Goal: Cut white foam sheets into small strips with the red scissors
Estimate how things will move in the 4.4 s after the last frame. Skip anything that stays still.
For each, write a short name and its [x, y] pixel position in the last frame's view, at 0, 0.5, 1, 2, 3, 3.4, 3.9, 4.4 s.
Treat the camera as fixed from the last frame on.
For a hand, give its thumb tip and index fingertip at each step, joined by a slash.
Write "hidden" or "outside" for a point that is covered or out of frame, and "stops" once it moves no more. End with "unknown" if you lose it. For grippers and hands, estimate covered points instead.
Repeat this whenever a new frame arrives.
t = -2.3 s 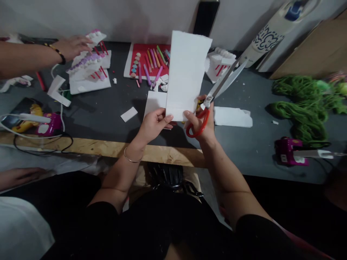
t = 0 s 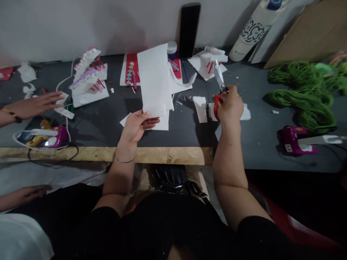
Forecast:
red-handled scissors: [221, 92] [181, 118] [183, 115] [182, 115] [182, 120] [182, 123] [207, 100] [205, 102]
large white foam sheet: [155, 79] [140, 53] [142, 55] [147, 63] [146, 57] [112, 48] [180, 77] [183, 76]
small white foam template strip: [155, 111] [155, 95] [158, 96] [158, 97] [158, 97] [137, 89] [170, 114] [172, 115]
left hand: [153, 110]/[152, 113] [154, 93]/[152, 101] [157, 94]/[154, 102] [157, 95]/[156, 102] [158, 95]/[156, 98] [141, 88]/[138, 91] [170, 113]/[166, 114] [174, 114]/[169, 114]
right hand: [214, 98]/[222, 90] [171, 122]/[175, 121] [173, 115]/[176, 120] [170, 116]/[176, 121] unknown

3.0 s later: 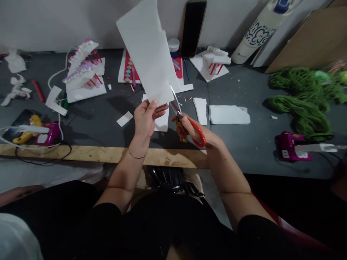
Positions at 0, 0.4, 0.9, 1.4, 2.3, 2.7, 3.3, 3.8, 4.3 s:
red-handled scissors: [183, 123] [183, 126] [209, 104] [207, 105] [201, 108] [203, 106] [206, 108] [202, 105] [199, 104]
large white foam sheet: [148, 53] [111, 41] [183, 78] [186, 77] [181, 82] [184, 79] [189, 74] [180, 73] [174, 70]
small white foam template strip: [159, 97] [137, 88] [170, 116] [173, 116] [172, 115] [171, 116] [169, 117] [161, 110] [156, 108]
left hand: [158, 94]/[156, 98] [141, 87]/[137, 89] [171, 115]/[167, 115] [175, 117]/[170, 116] [179, 120]/[174, 120] [178, 119]/[175, 120] [176, 118]/[173, 119] [165, 111]/[160, 117] [162, 107]/[157, 113]

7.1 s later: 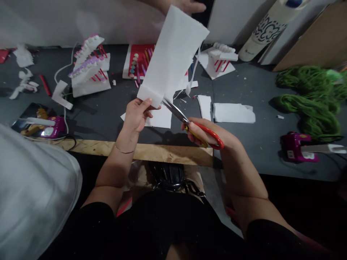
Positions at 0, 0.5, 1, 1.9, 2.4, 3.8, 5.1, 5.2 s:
red-handled scissors: [191, 125] [188, 123] [187, 124] [186, 125] [186, 126] [194, 117] [202, 112] [202, 112]
large white foam sheet: [173, 56] [185, 62] [193, 66] [197, 71] [200, 73] [213, 104] stops
small white foam template strip: [150, 97] [156, 102] [157, 104] [160, 107] [163, 108] [169, 110] [182, 117] [182, 117]
left hand: [156, 95]/[151, 102] [164, 102]/[158, 107] [165, 105]/[158, 110] [168, 110]/[163, 113] [171, 111]/[165, 114] [175, 114]/[172, 114] [165, 92]/[166, 100] [162, 94]/[163, 96]
right hand: [184, 123]/[185, 134] [181, 123]/[184, 132] [175, 129]/[182, 130] [175, 130]/[179, 127] [173, 131]/[178, 126] [186, 121]/[184, 124] [184, 122]/[187, 110] [184, 121]/[187, 109]

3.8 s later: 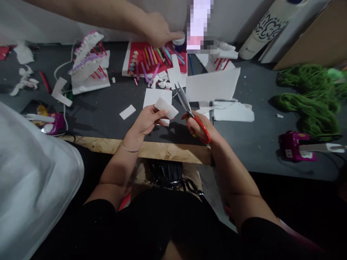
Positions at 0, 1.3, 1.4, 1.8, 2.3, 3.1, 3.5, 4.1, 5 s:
red-handled scissors: [191, 116] [200, 110] [200, 110] [197, 113] [197, 112] [201, 110] [210, 106] [225, 94] [221, 85]
large white foam sheet: [212, 85] [212, 85] [212, 85] [212, 85] [212, 85] [212, 85] [212, 85] [209, 102] [186, 84]
small white foam template strip: [166, 108] [180, 115] [180, 115] [179, 118] [179, 117] [129, 110] [129, 111] [119, 103] [162, 110]
left hand: [173, 112]/[170, 112] [163, 90]/[164, 98] [161, 91]/[161, 94] [175, 111]/[174, 113] [174, 113]/[174, 110] [124, 110]/[124, 109] [125, 111]/[125, 111] [126, 111]/[119, 101] [163, 113]/[156, 113]
right hand: [183, 119]/[182, 122] [182, 120]/[185, 108] [182, 120]/[185, 108] [178, 121]/[185, 110] [179, 122]/[186, 110] [184, 120]/[188, 110] [193, 112]/[198, 105] [209, 103]/[218, 92] [201, 95]/[206, 86]

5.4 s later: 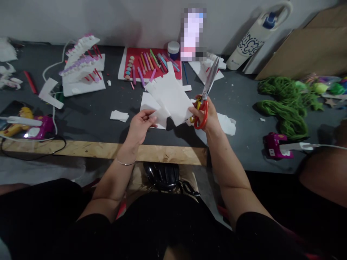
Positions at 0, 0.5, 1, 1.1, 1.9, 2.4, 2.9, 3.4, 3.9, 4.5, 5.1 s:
red-handled scissors: [204, 99] [204, 102] [196, 108] [195, 109] [196, 109] [197, 93] [192, 90] [191, 96] [194, 99] [194, 101] [182, 112]
large white foam sheet: [171, 97] [183, 123] [178, 98] [176, 97] [173, 94] [166, 76] [164, 70] [166, 71] [170, 73] [152, 65] [150, 64]
small white foam template strip: [159, 116] [166, 121] [170, 117] [169, 119] [172, 120] [168, 99] [169, 95] [168, 95] [170, 99] [157, 88] [157, 87]
left hand: [157, 116]/[151, 115] [163, 122]/[161, 120] [165, 114]/[158, 114] [167, 122]/[162, 119] [170, 119]/[168, 117] [167, 98]/[166, 99] [166, 94]/[166, 94] [170, 94]/[165, 98] [169, 97]/[167, 100] [155, 86]/[153, 92] [155, 85]/[153, 89]
right hand: [186, 108]/[192, 98] [191, 109]/[196, 97] [179, 117]/[190, 106] [176, 119]/[187, 107] [179, 120]/[187, 104] [180, 98]/[187, 92] [174, 94]/[184, 89] [176, 96]/[185, 94] [177, 100]/[189, 95] [189, 96]/[183, 106] [174, 110]/[178, 122]

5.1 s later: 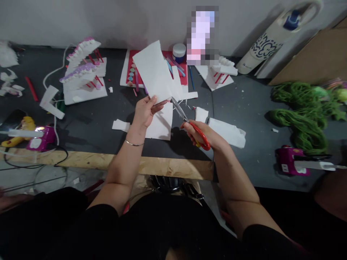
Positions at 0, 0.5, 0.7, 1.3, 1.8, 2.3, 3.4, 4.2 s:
red-handled scissors: [188, 123] [189, 123] [189, 123] [190, 121] [190, 121] [190, 121] [222, 105] [207, 101]
large white foam sheet: [155, 72] [160, 74] [160, 74] [166, 77] [166, 78] [167, 77] [167, 75] [199, 73]
small white foam template strip: [162, 95] [165, 97] [166, 97] [171, 101] [171, 101] [171, 101] [165, 102] [170, 101]
left hand: [160, 93]/[158, 97] [165, 95]/[162, 99] [166, 95]/[162, 99] [172, 99]/[169, 102] [170, 100]/[169, 102] [171, 99]/[169, 101] [162, 99]/[160, 102] [178, 101]/[171, 106]
right hand: [180, 122]/[184, 132] [179, 121]/[181, 131] [181, 121]/[181, 131] [182, 117]/[181, 128] [179, 117]/[183, 128] [179, 118]/[184, 130] [205, 113]/[205, 106] [180, 101]/[196, 86]

